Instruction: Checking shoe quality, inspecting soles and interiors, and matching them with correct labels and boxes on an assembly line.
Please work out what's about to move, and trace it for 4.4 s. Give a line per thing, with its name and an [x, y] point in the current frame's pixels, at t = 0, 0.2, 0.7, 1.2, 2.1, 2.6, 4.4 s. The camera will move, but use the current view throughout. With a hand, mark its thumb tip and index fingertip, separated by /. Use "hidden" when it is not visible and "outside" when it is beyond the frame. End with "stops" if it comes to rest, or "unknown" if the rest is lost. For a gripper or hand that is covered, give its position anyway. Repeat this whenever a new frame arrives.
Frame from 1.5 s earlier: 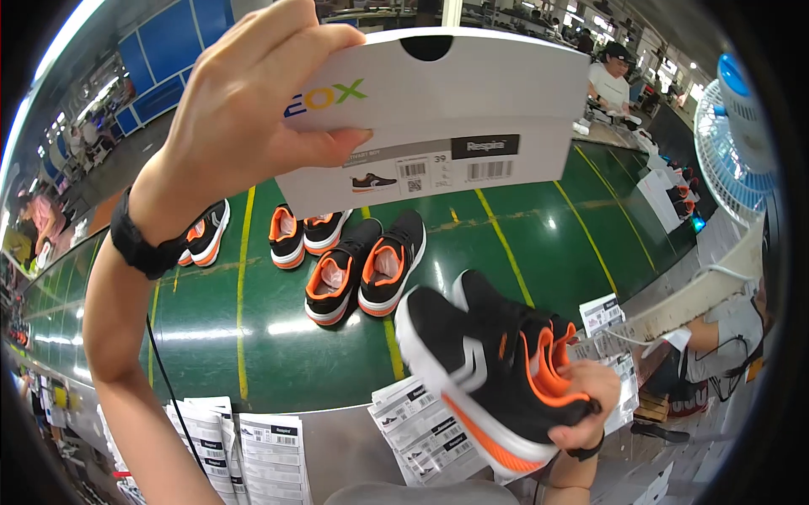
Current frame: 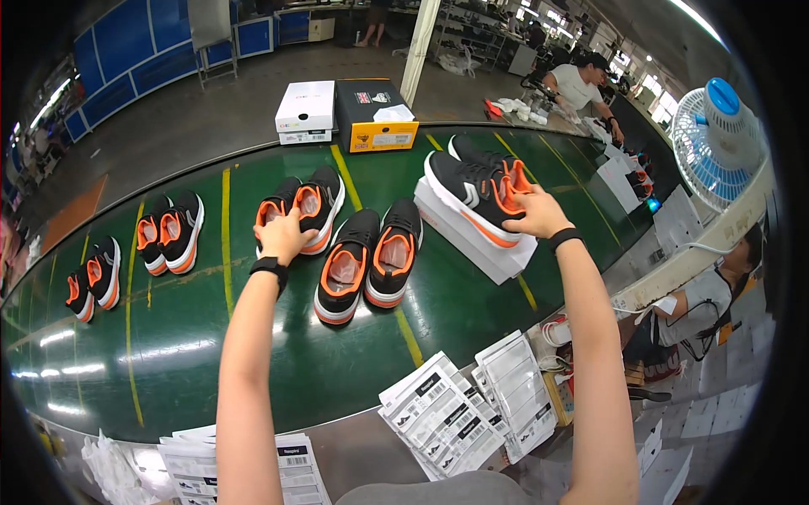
pair of black and orange sneakers: [480, 187] [492, 190] stops
pair of black and orange sneakers: [301, 212] [257, 234] [217, 258] stops
pair of black and orange sneakers: [369, 260] [369, 260] [369, 260] [387, 259] [409, 441] [402, 441] [394, 404]
left hand: [315, 236]/[295, 217] [261, 258]/[244, 237] [292, 307]/[281, 260] [404, 296]/[392, 254] [419, 492]/[406, 482] [372, 465]/[366, 445] [334, 394]/[314, 360]
right hand: [509, 226]/[517, 207] [531, 223]/[538, 203] [521, 222]/[519, 231] [475, 406]/[483, 374] [429, 471]/[437, 419] [434, 458]/[432, 438] [470, 387]/[463, 347]

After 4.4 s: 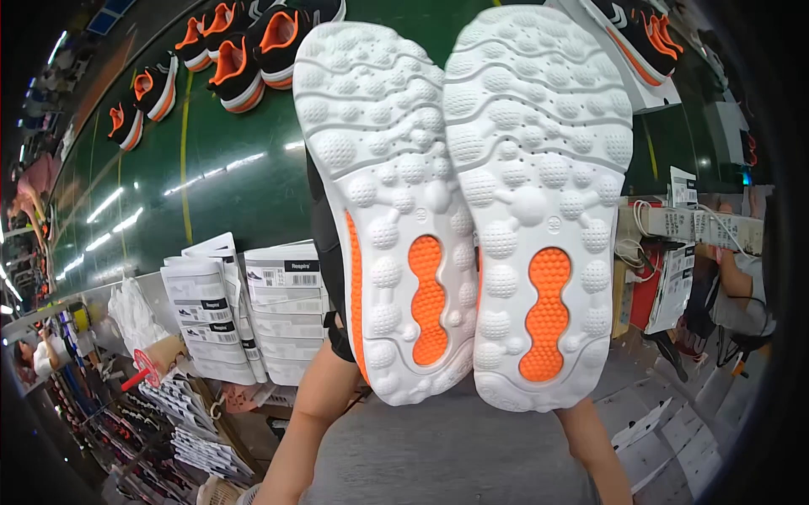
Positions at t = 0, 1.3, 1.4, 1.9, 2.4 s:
pair of black and orange sneakers: [461, 208] [505, 105] stops
bunch of label sheets: hidden [629, 269] [636, 272] [605, 267] [608, 292]
single sheet of shoe labels: hidden [594, 283] [594, 283] [584, 284] [564, 249]
left hand: [378, 177]/[362, 129] [540, 277]/[557, 235] [561, 296]/[555, 255] [592, 286]/[571, 288] [525, 236]/[525, 220]
right hand: [575, 219]/[577, 156] [607, 340]/[618, 333] [621, 343]/[631, 336] [594, 338]/[605, 330] [601, 349]/[615, 343]

